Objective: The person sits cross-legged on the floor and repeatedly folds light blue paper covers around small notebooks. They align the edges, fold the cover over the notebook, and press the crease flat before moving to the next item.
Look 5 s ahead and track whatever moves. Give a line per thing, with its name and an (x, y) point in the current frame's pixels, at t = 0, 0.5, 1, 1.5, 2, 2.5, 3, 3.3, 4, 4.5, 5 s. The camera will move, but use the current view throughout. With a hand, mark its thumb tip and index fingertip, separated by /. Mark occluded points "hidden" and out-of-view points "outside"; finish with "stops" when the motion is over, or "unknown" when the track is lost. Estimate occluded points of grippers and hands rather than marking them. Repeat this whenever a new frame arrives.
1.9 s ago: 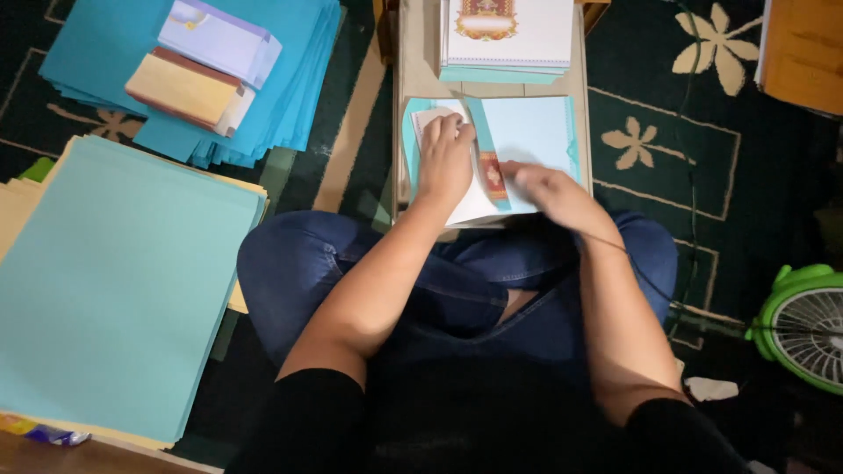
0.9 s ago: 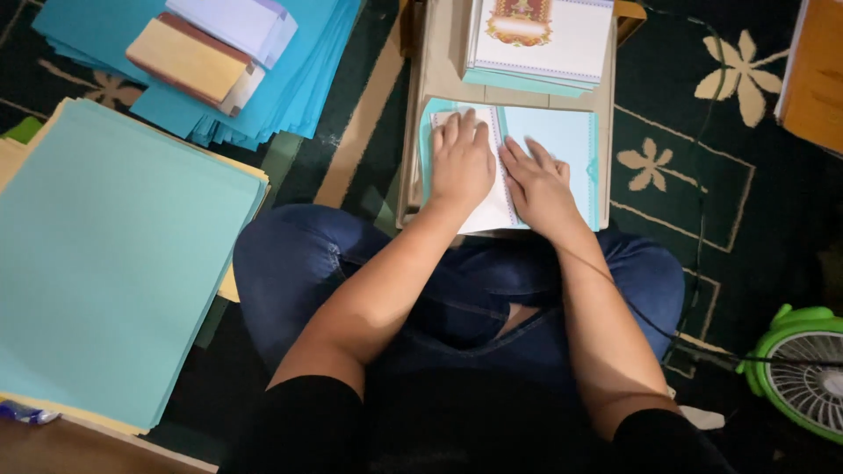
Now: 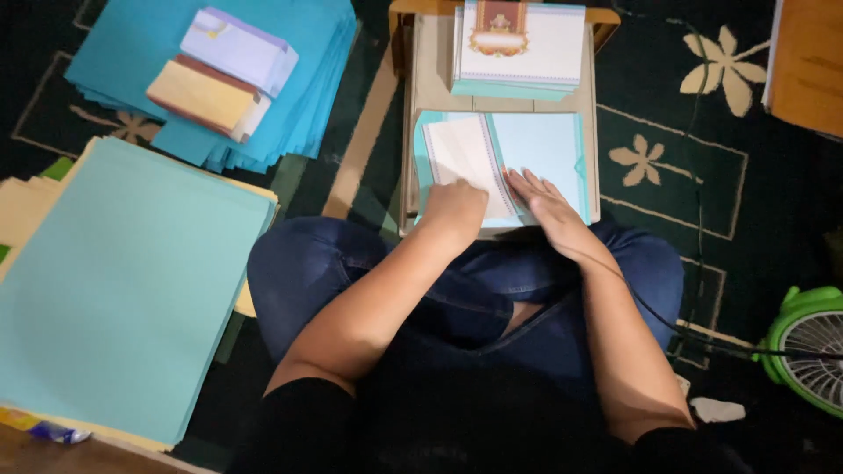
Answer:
teal and white printed card: (472, 166) (540, 130) (520, 42) (521, 49) stops
teal and white printed card: (540, 149) (540, 149) (540, 149) (540, 149) (517, 163) (525, 162) (506, 161) (491, 158) (480, 168) stops
left hand: (467, 218)/(475, 204) (480, 135)/(484, 123) (468, 144)/(470, 132) (501, 178)/(505, 164) (518, 194)/(519, 160) (525, 181)/(518, 161) (516, 140)/(508, 144) (480, 151)/(485, 129) (490, 164)/(492, 132) (487, 159)/(488, 128) (481, 161)/(482, 126)
right hand: (529, 199)/(508, 177) (554, 163)/(562, 146) (563, 58)/(585, 39) (582, 95)/(597, 103) (582, 175)/(586, 167) (605, 168)/(597, 157) (542, 191)/(529, 174) (626, 166)/(614, 155) (510, 154)/(505, 125) (519, 217)/(515, 194) (507, 190)/(518, 163)

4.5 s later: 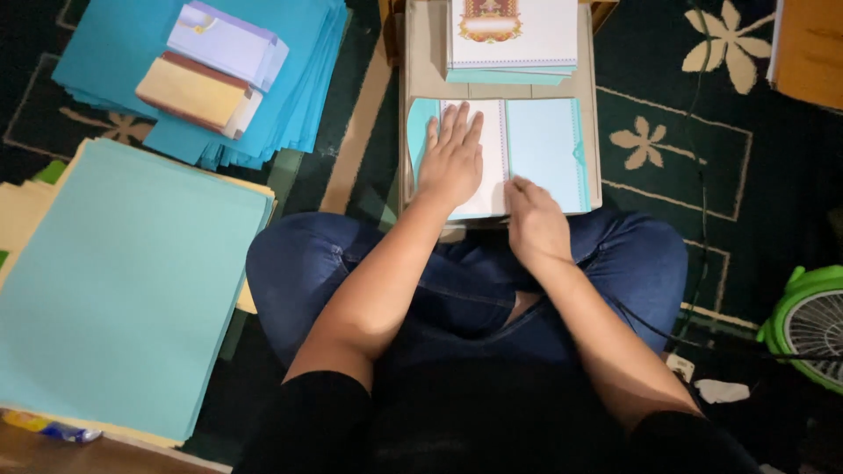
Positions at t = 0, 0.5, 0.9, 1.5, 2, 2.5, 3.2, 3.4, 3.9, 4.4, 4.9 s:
teal and white printed card: (469, 158) (469, 154) (534, 124) (498, 144) (476, 161) (474, 167) (480, 160) (470, 161) (466, 166) (466, 164) (473, 161)
left hand: (480, 147)/(481, 114) (474, 149)/(474, 112) (484, 123)/(489, 118) (481, 148)/(489, 118) (464, 146)/(471, 138) (469, 144)/(475, 141) (484, 155)/(505, 160) (487, 145)/(496, 144) (473, 145)/(472, 126) (466, 138)/(473, 127) (476, 142)/(477, 136)
right hand: (514, 205)/(509, 181) (501, 178)/(512, 150) (562, 134)/(593, 115) (527, 166)/(531, 136) (505, 170)/(488, 140) (515, 202)/(498, 166) (541, 147)/(535, 135) (530, 151)/(516, 143) (502, 170)/(489, 141) (498, 182)/(493, 147) (485, 146)/(485, 113)

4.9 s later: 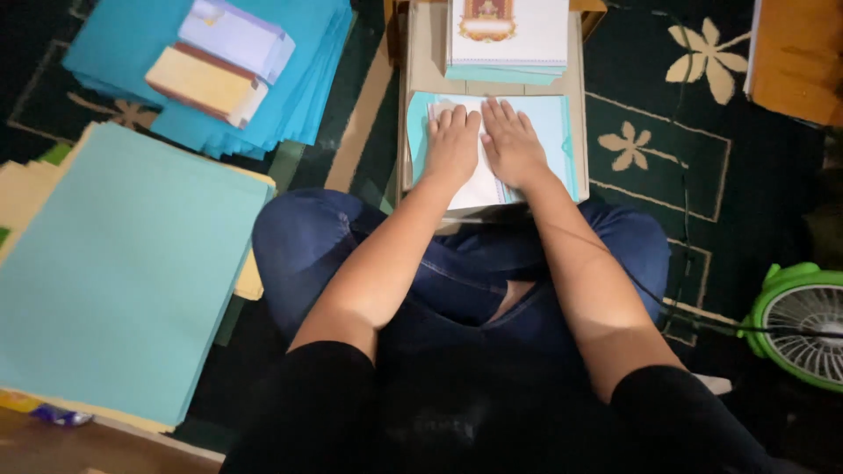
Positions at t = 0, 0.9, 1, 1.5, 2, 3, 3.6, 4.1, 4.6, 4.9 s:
teal and white printed card: (472, 154) (508, 125) (513, 106) (509, 31) stops
teal and white printed card: (551, 134) (551, 134) (551, 134) (551, 134) (502, 150) (482, 146) (468, 146) (473, 150) (468, 150) (475, 149)
left hand: (474, 135)/(476, 130) (456, 118)/(469, 113) (452, 107)/(459, 96) (471, 142)/(483, 129) (508, 177)/(509, 144) (490, 114)/(492, 123) (465, 132)/(467, 98) (472, 138)/(472, 110) (470, 138)/(470, 107) (475, 145)/(484, 104)
right hand: (483, 140)/(483, 109) (536, 128)/(573, 90) (539, 113)/(559, 88) (567, 49)/(591, 24) (563, 158)/(580, 149) (533, 152)/(522, 139) (497, 181)/(491, 151) (487, 142)/(494, 112) (505, 169)/(513, 158) (502, 174)/(506, 159)

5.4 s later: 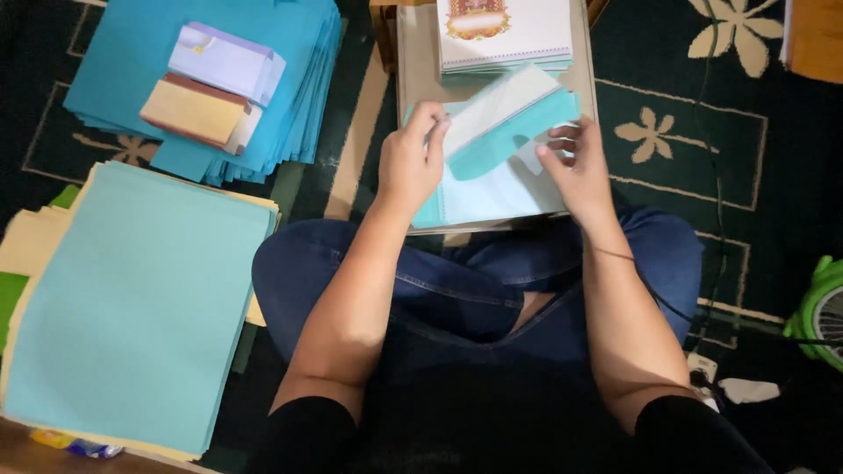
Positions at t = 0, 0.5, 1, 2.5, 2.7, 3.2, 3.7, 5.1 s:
teal and white printed card: (508, 124) (480, 159) (469, 164) (481, 158) (474, 156) (466, 161) (463, 161) (502, 175)
left hand: (449, 126)/(448, 119) (456, 152)/(451, 115) (485, 158)/(486, 130) (482, 163)/(509, 168) (479, 158)/(499, 156) (485, 158)/(483, 129) (476, 155)/(468, 123) (477, 226)/(500, 193)
right hand: (536, 150)/(566, 121) (531, 165)/(530, 147) (512, 174)/(500, 167) (550, 156)/(538, 146) (535, 162)/(521, 160) (497, 167)/(488, 139) (495, 210)/(499, 171) (584, 166)/(596, 128)

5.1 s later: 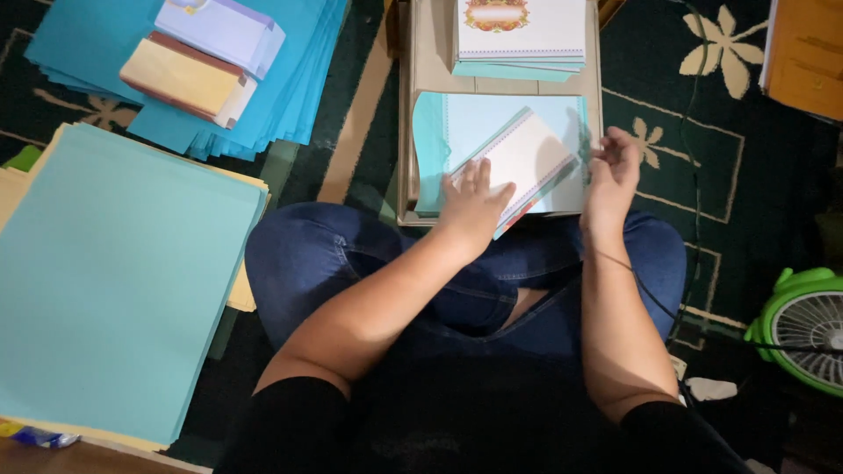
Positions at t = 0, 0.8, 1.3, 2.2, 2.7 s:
teal and white printed card: (514, 171) (539, 58) (524, 23) stops
teal and white printed card: (487, 121) (487, 121) (487, 121) (554, 159) (519, 164)
left hand: (486, 220)/(510, 188) (457, 111)/(444, 96) (515, 178)/(521, 158) (524, 179)/(519, 148) (522, 128)/(522, 138)
right hand: (592, 168)/(609, 132) (599, 68)/(616, 40) (598, 63)/(620, 37) (603, 164)/(594, 157) (560, 171)/(540, 153)

